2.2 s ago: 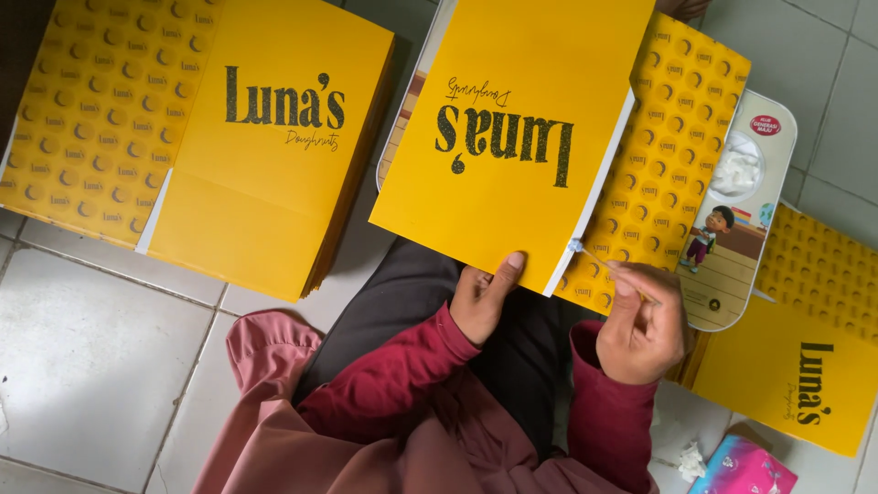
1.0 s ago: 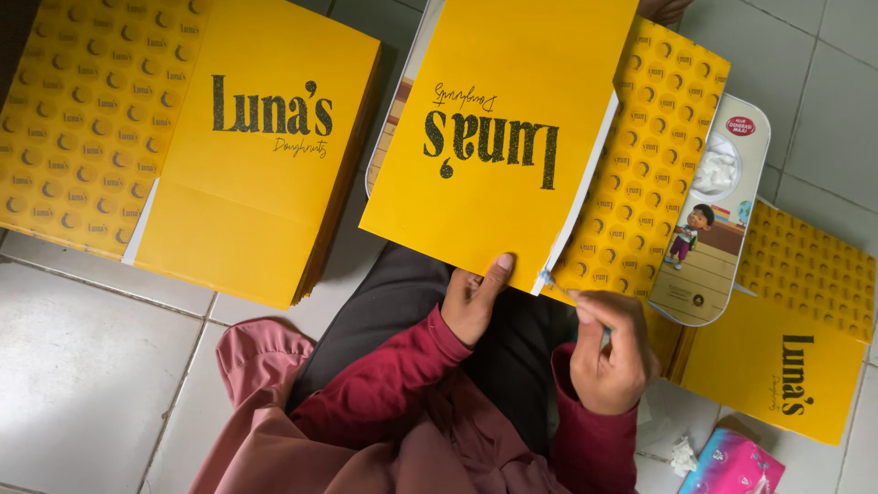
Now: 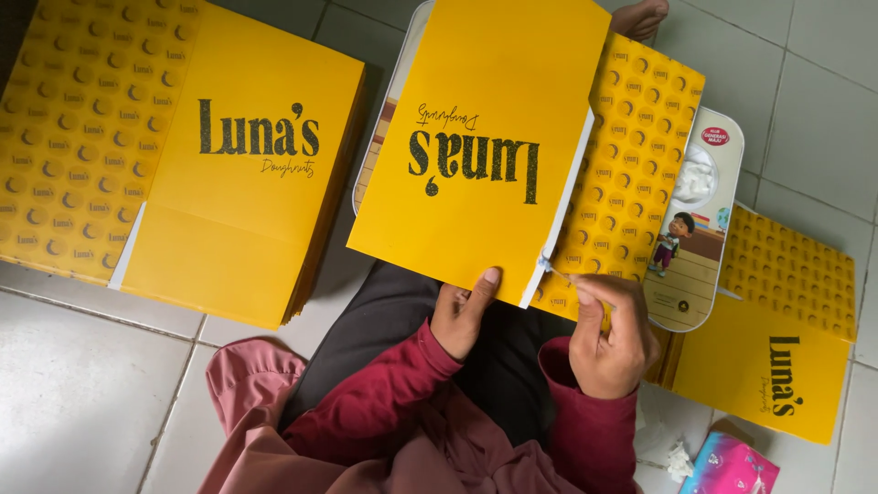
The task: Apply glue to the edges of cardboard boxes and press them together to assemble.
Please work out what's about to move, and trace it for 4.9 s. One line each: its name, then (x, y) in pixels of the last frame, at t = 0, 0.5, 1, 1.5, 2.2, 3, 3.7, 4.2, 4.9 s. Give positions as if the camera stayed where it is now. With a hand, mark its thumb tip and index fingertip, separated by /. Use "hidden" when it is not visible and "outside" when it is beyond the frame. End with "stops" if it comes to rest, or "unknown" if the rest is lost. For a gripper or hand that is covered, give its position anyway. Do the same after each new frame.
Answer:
yellow Luna's cardboard box: (528, 158) (528, 155) (529, 156) (530, 155) (530, 156) (531, 154) (531, 155) (533, 161) (527, 176)
thin glue applicator stick: (560, 274) (592, 169) (600, 167) (592, 185) (598, 164) (601, 172) (566, 288) (534, 345) (574, 343)
left hand: (486, 281)/(500, 279) (485, 284)/(499, 283) (484, 285)/(496, 282) (484, 287)/(497, 284) (481, 286)/(494, 282) (482, 281)/(494, 277) (481, 279)/(493, 274) (490, 274)/(463, 319) (506, 275)/(504, 285)
right hand: (595, 281)/(578, 273) (622, 178)/(610, 173) (628, 172)/(616, 167) (621, 183)/(609, 182) (632, 161)/(618, 159) (633, 168)/(620, 170) (589, 287)/(573, 282) (554, 342)/(544, 342) (610, 378)/(619, 375)

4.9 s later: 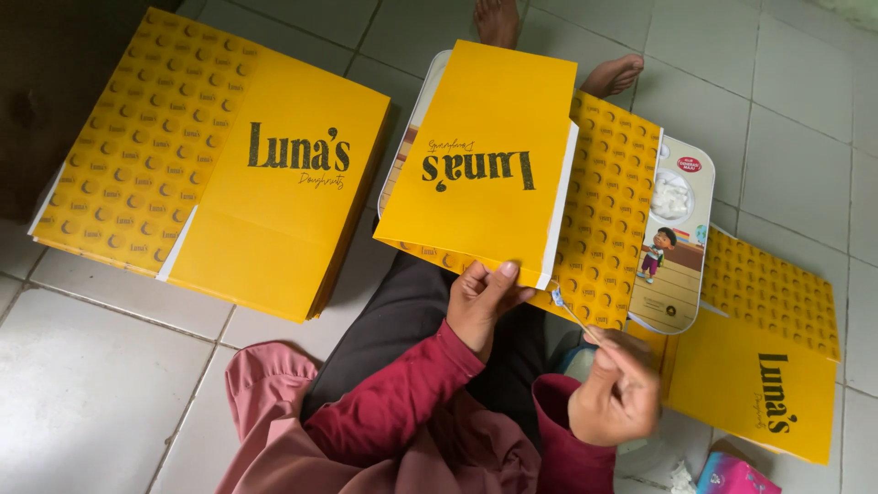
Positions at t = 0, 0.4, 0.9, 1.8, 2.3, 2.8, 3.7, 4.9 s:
thin glue applicator stick: (571, 313) (553, 292) (555, 313) (704, 396) (638, 430) (628, 408) (628, 408) hidden
crumpled white tissue wad: (669, 196) (669, 196) (669, 196) (669, 196) (669, 196) (669, 196) (669, 196) (620, 256)
left hand: (511, 266)/(509, 277) (516, 260)/(520, 266) (517, 261)/(521, 268) (509, 268)/(508, 272) (485, 265)/(492, 264) (506, 257)/(512, 254) (491, 252)/(501, 245) (492, 257)/(493, 277)
right hand: (602, 346)/(610, 342) (561, 331)/(552, 331) (571, 346)/(564, 349) (729, 437)/(717, 428) (626, 442)/(641, 435) (549, 350)/(546, 329) (540, 324)/(525, 310) (609, 251)/(614, 245)

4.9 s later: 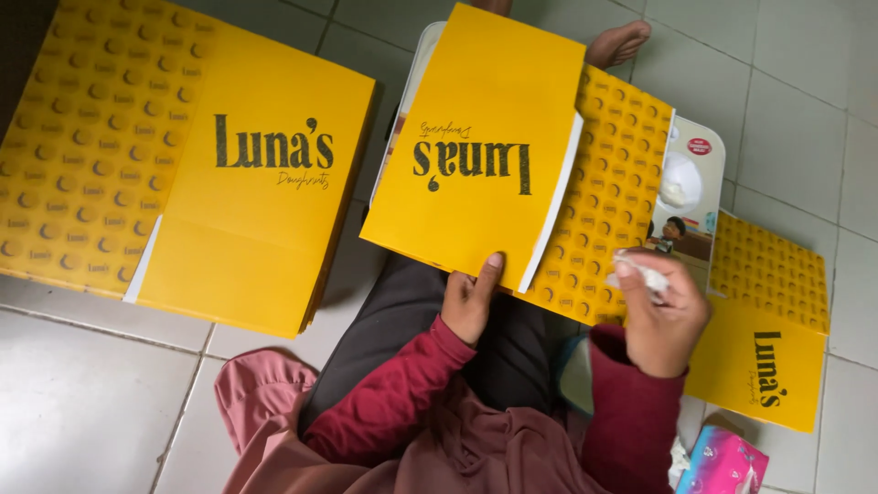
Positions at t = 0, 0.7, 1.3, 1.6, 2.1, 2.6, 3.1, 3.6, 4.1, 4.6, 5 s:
crumpled white tissue wad: (639, 273) (544, 239) (571, 284) (541, 273) (519, 327) (519, 288) (722, 196) (711, 199) (626, 137) (575, 198) (590, 197)
left hand: (492, 263)/(494, 283) (494, 263)/(506, 262) (493, 259)/(508, 258) (495, 257)/(510, 253) (491, 259)/(505, 252) (492, 259)/(482, 294) (491, 258)/(469, 304) (491, 258)/(472, 303) (487, 266)/(499, 271) (491, 258)/(506, 260) (487, 269)/(499, 273)
right hand: (624, 263)/(631, 257) (539, 230)/(526, 195) (552, 277)/(551, 247) (540, 266)/(526, 248) (512, 324)/(516, 288) (516, 282)/(518, 257) (697, 184)/(719, 179) (697, 201)/(694, 186) (607, 179)/(583, 164) (582, 216)/(548, 221) (603, 198)/(594, 178)

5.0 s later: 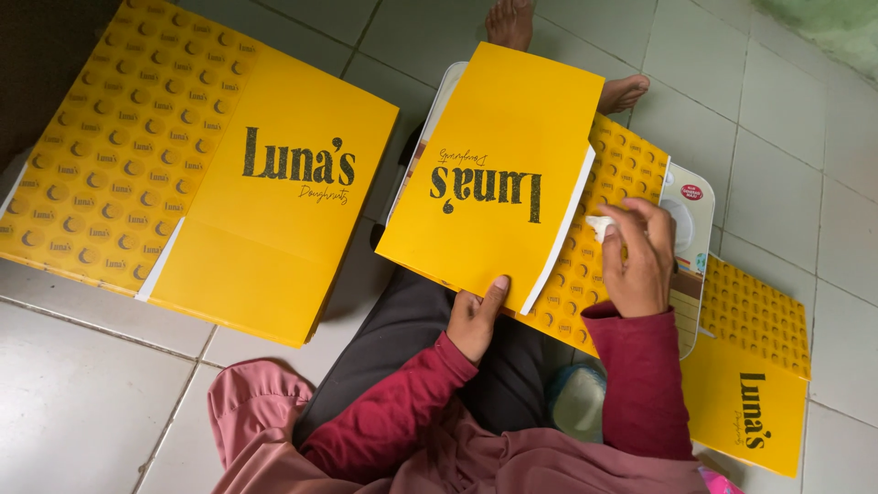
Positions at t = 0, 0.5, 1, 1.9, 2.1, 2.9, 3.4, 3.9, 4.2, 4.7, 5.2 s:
crumpled white tissue wad: (602, 226) (667, 223) (675, 220) stops
left hand: (494, 290)/(505, 295) (495, 281)/(497, 302) (497, 279)/(499, 310) (505, 281)/(482, 322) (490, 286)/(501, 280) (504, 275)/(510, 269) (509, 277)/(514, 272) stops
right hand: (612, 229)/(604, 210) (676, 205)/(687, 204) (681, 232)/(714, 193) (560, 345)/(552, 341) (597, 338)/(589, 334) (557, 326)/(583, 303) (556, 324)/(575, 300) stops

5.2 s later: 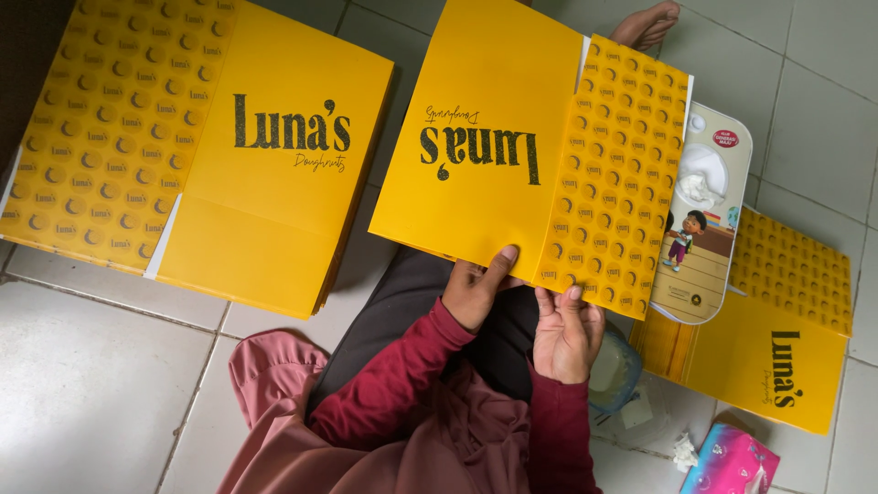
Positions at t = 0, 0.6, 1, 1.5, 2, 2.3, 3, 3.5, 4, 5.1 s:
yellow Luna's cardboard box: (532, 155) (531, 156) (534, 155) (532, 156) (534, 155) (542, 153) (549, 153) (544, 152) (545, 142) (531, 121)
left hand: (517, 247)/(524, 237) (517, 245)/(525, 240) (517, 247)/(521, 240) (514, 245)/(518, 236) (512, 244)/(517, 235) (515, 287)/(526, 291) (563, 139)/(575, 131) (563, 163)/(569, 138) (566, 172)/(564, 125) (559, 188)/(555, 100)
right hand: (574, 287)/(587, 264) (574, 289)/(582, 270) (537, 288)/(543, 283) (548, 273)/(537, 269) (555, 262)/(543, 264) (562, 263)/(550, 266) (556, 271)/(544, 272) (546, 277)/(534, 268) (550, 273)/(539, 259) (687, 186)/(706, 168)

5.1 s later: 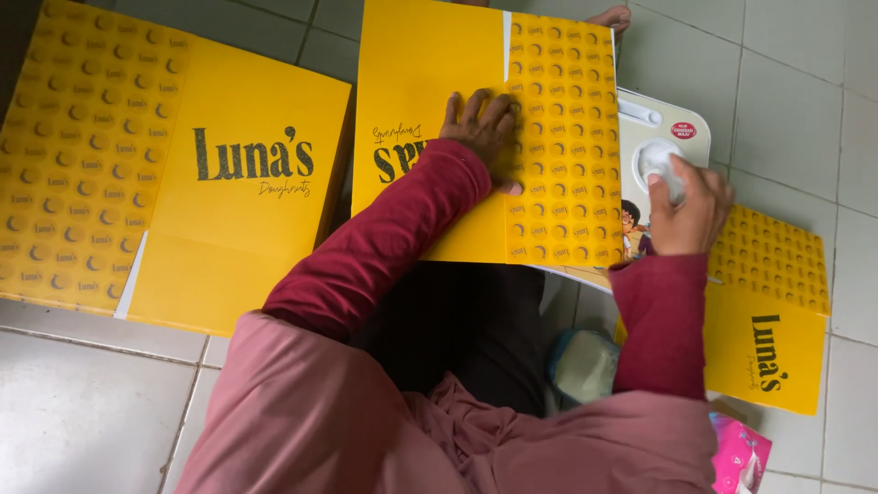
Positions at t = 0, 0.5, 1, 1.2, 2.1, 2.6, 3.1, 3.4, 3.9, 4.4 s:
crumpled white tissue wad: (667, 173) (508, 230) (506, 195) (504, 239) (500, 205) (507, 92) (499, 201) (501, 208) (502, 99) (502, 205)
left hand: (521, 197)/(511, 112) (517, 194)/(513, 111) (512, 161)/(509, 119) (495, 123)/(502, 113) (487, 120)/(508, 101) (479, 115)/(504, 77) (483, 124)/(494, 100) (488, 127)/(503, 94) (489, 123)/(498, 87) (490, 125)/(506, 94)
right hand: (644, 186)/(660, 167) (517, 253)/(504, 244) (512, 224)/(497, 215) (512, 264)/(495, 254) (509, 234)/(494, 222) (508, 110)/(502, 118) (510, 225)/(496, 212) (507, 233)/(497, 219) (506, 118)/(493, 116) (514, 239)/(495, 215)

